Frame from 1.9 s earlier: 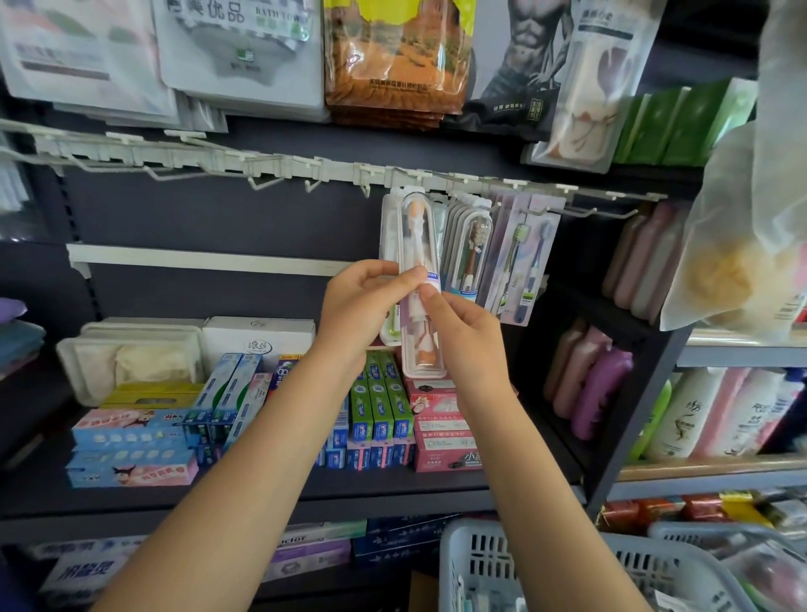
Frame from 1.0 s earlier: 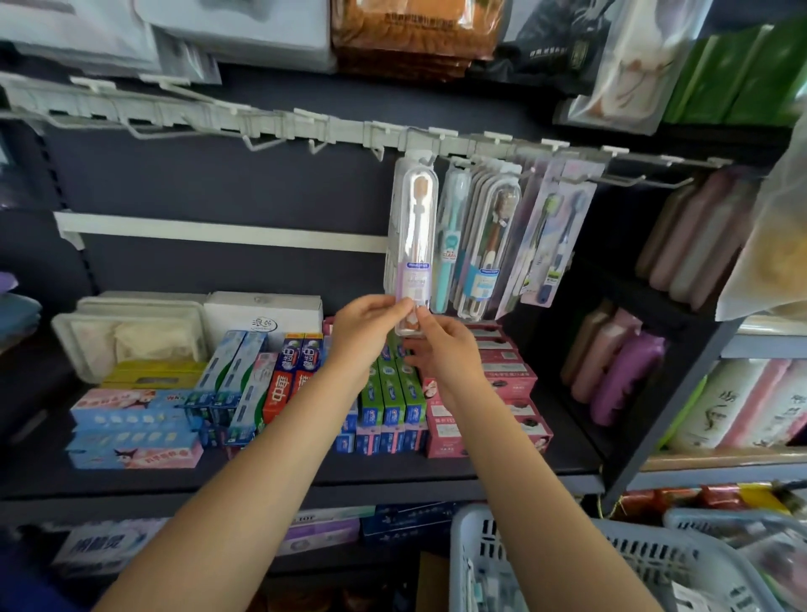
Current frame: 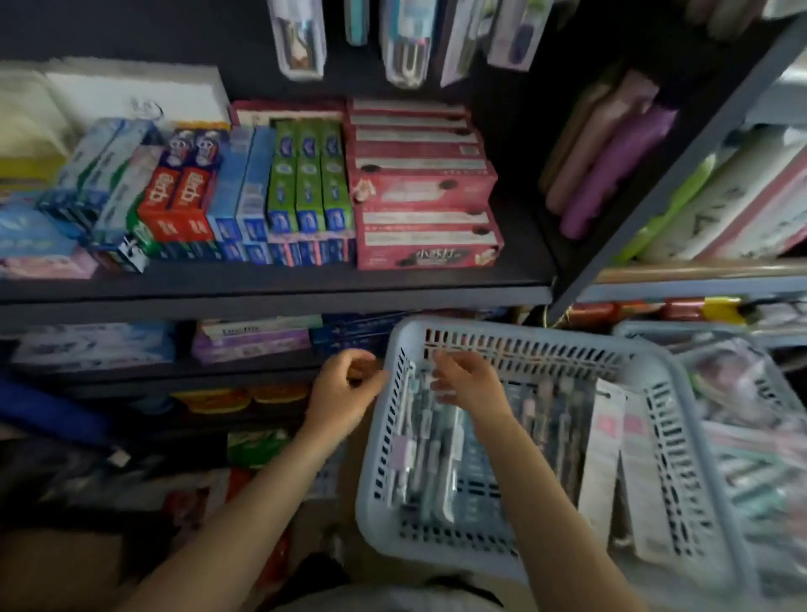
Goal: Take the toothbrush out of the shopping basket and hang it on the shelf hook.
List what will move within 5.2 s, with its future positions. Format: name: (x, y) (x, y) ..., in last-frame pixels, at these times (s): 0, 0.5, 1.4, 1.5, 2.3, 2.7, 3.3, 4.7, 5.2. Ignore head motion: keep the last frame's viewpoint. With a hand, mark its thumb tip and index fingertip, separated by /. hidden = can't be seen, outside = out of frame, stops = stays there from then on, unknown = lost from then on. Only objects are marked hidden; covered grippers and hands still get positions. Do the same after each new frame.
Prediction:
toothbrush pack with green sticker: (450, 461) (445, 448) (432, 449) (436, 446) (430, 423) (438, 382) (311, 170) outside outside
blue toothbrush in clear case: (402, 435) (402, 435) (389, 433) (389, 434) (366, 425) (353, 378) (226, 178) outside outside
teal toothbrush in slim tube: (431, 464) (431, 464) (413, 456) (414, 456) (407, 440) (407, 384) (289, 197) outside outside
white toothbrush in slim tube: (421, 435) (421, 435) hidden hidden (389, 390) (375, 338) (259, 156) outside outside
left hand: (388, 366)/(379, 360) (410, 430)/(392, 413) (408, 440)/(376, 394) (414, 436)/(374, 386) (396, 422)/(380, 404) (408, 384)/(379, 350) (300, 176)/(263, 139) outside outside
right hand: (433, 351)/(434, 367) (427, 421)/(451, 425) (401, 436)/(398, 424) (401, 432)/(397, 420) (389, 417)/(383, 404) (378, 362)/(380, 351) (294, 154)/(291, 161) outside outside

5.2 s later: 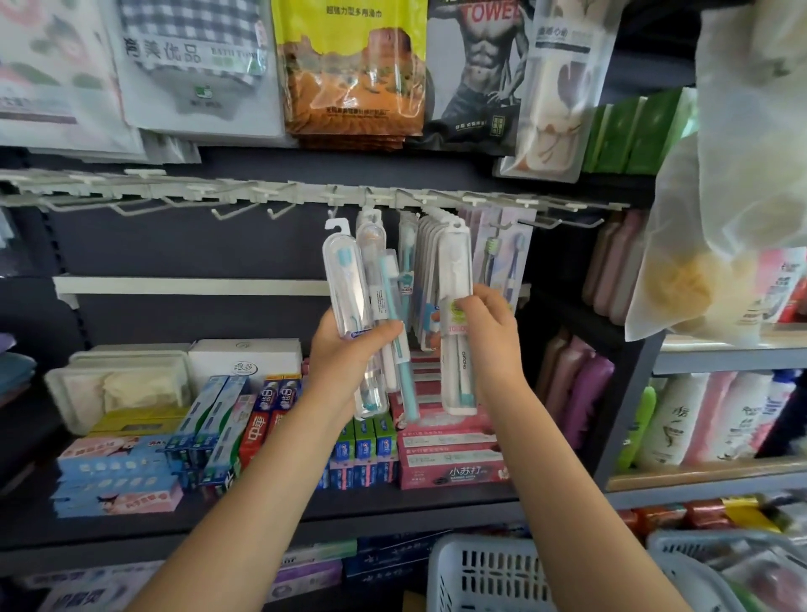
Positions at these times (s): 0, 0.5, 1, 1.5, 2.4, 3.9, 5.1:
peach toothbrush in clear case: (371, 259) (371, 259) (371, 259) (371, 259) (371, 259) (372, 283) (453, 326)
toothbrush pack with green sticker: (456, 318) (394, 306) (381, 306) (352, 349) (302, 372) (320, 343) (372, 348)
blue toothbrush in clear case: (354, 323) (308, 319) (291, 329) (282, 350) (260, 382) (286, 348) (334, 353)
teal toothbrush in slim tube: (398, 336) (355, 325) (338, 337) (328, 355) hidden hidden hidden
white toothbrush in slim tube: (382, 328) (333, 307) (317, 317) (306, 332) hidden hidden hidden
left hand: (401, 325)/(377, 302) (360, 315)/(332, 293) (340, 325)/(315, 305) (326, 349)/(323, 329) (307, 368)/(300, 347) (331, 331)/(330, 330) (384, 334)/(381, 327)
right hand: (455, 305)/(448, 294) (391, 288)/(381, 281) (376, 287)/(374, 285) (346, 328)/(334, 323) (310, 346)/(290, 337) (356, 296)/(381, 295) (451, 295)/(462, 335)

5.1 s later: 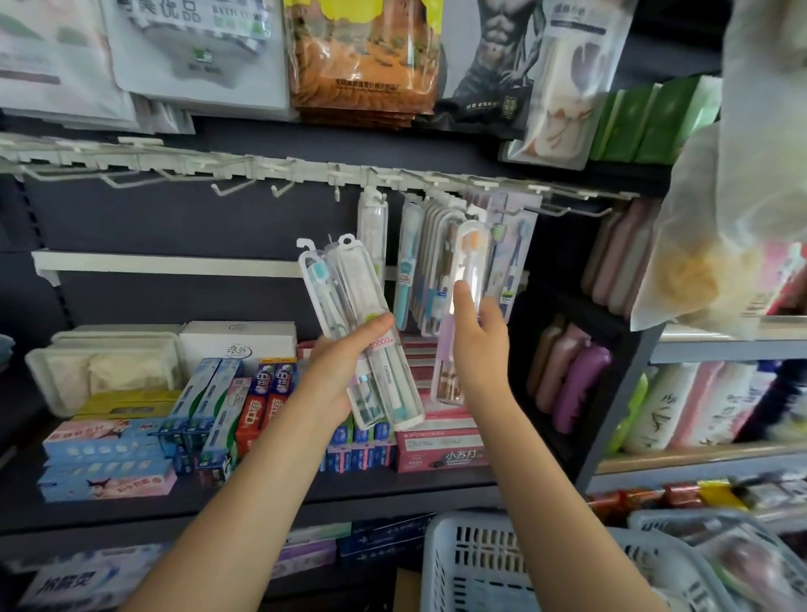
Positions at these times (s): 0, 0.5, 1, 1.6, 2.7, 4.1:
peach toothbrush in clear case: (462, 313) (471, 299) (454, 278) stops
toothbrush pack with green sticker: (380, 334) (414, 330) (429, 341) (398, 336) (383, 284) (382, 259)
blue toothbrush in clear case: (340, 338) (368, 335) (378, 349) (341, 351) (287, 328) (312, 333)
teal toothbrush in slim tube: hidden hidden hidden hidden (332, 327) (388, 325)
white toothbrush in slim tube: hidden hidden hidden hidden (304, 305) (334, 312)
left hand: (394, 320)/(387, 313) (423, 314)/(412, 308) (431, 328)/(416, 325) (385, 320)/(377, 328) (333, 318)/(329, 309) (359, 325)/(353, 307)
right hand: (462, 282)/(471, 323) (468, 267)/(485, 301) (456, 325)/(475, 327) (385, 350)/(392, 352) (376, 290)/(372, 298) (375, 335)/(389, 328)

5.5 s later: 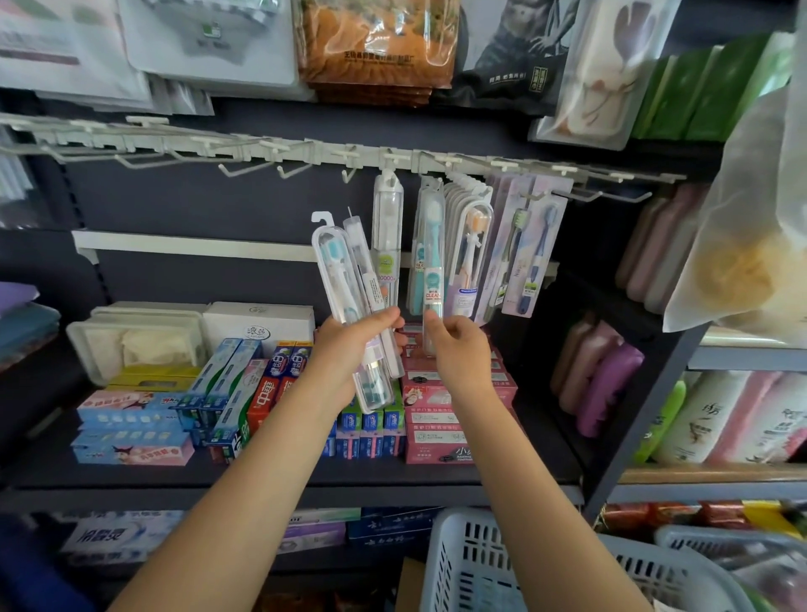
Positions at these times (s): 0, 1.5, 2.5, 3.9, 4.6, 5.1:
blue toothbrush in clear case: (352, 317) (358, 316) (391, 294) (401, 309) (479, 289) (479, 290)
teal toothbrush in slim tube: (432, 271) (432, 248) (432, 248) hidden hidden hidden
white toothbrush in slim tube: (373, 297) (405, 292) (438, 274) (422, 256) stops
left hand: (402, 308)/(394, 299) (411, 328)/(401, 306) (446, 305)/(438, 291) (404, 329)/(401, 313) (496, 309)/(467, 282) (489, 301)/(471, 285)
right hand: (432, 308)/(427, 331) (407, 343)/(397, 342) (443, 321)/(432, 335) (402, 355)/(400, 343) (493, 319)/(484, 310) (494, 319)/(484, 318)

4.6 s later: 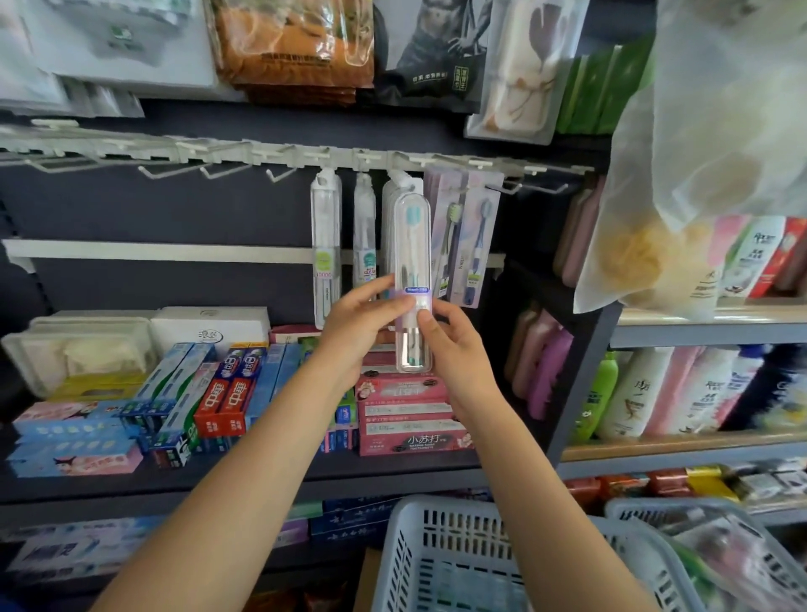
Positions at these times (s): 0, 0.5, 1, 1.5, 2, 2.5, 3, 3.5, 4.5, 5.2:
blue toothbrush in clear case: (412, 281) (415, 281) (404, 267) (407, 259) stops
white toothbrush in slim tube: hidden hidden hidden hidden outside outside outside outside (529, 571) (386, 387)
pink toothbrush in slim tube: hidden hidden hidden outside outside outside outside outside (528, 569) (337, 417)
pink toothbrush in slim tube: hidden hidden hidden outside outside outside outside outside (513, 575) (313, 422)
left hand: (421, 299)/(400, 275) (418, 292)/(404, 278) (400, 307)/(391, 309) (409, 467)/(395, 462) outside/(388, 559) outside/(403, 587) outside outside (518, 578)/(496, 548) (353, 378)/(355, 375)
right hand: (421, 309)/(414, 300) (424, 309)/(417, 309) (398, 311)/(409, 324) (434, 463)/(442, 477) outside/(546, 596) outside (517, 611)/outside outside/(545, 608) (517, 564)/(505, 557) (385, 394)/(378, 404)

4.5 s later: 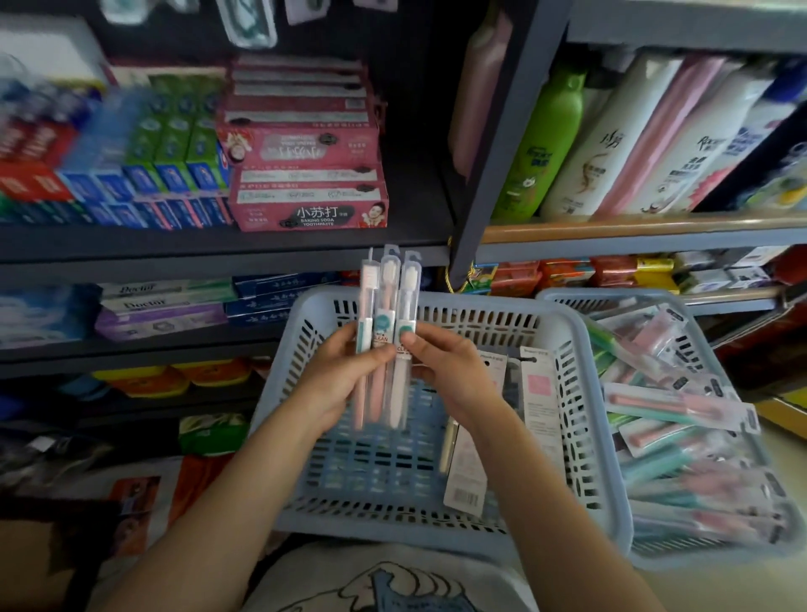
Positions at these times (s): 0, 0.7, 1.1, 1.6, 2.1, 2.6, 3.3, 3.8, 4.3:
white toothbrush in slim tube: (405, 341) (94, 47) outside outside outside outside outside outside hidden
pink toothbrush in slim tube: (383, 334) outside outside outside outside outside outside outside outside
pink toothbrush in slim tube: (364, 341) outside hidden hidden outside outside outside hidden outside
left hand: (398, 347)/(389, 323) (70, 50)/(89, 53) outside outside outside outside outside outside outside
right hand: (404, 336)/(394, 330) (133, 83)/(135, 106) outside outside outside outside outside outside outside

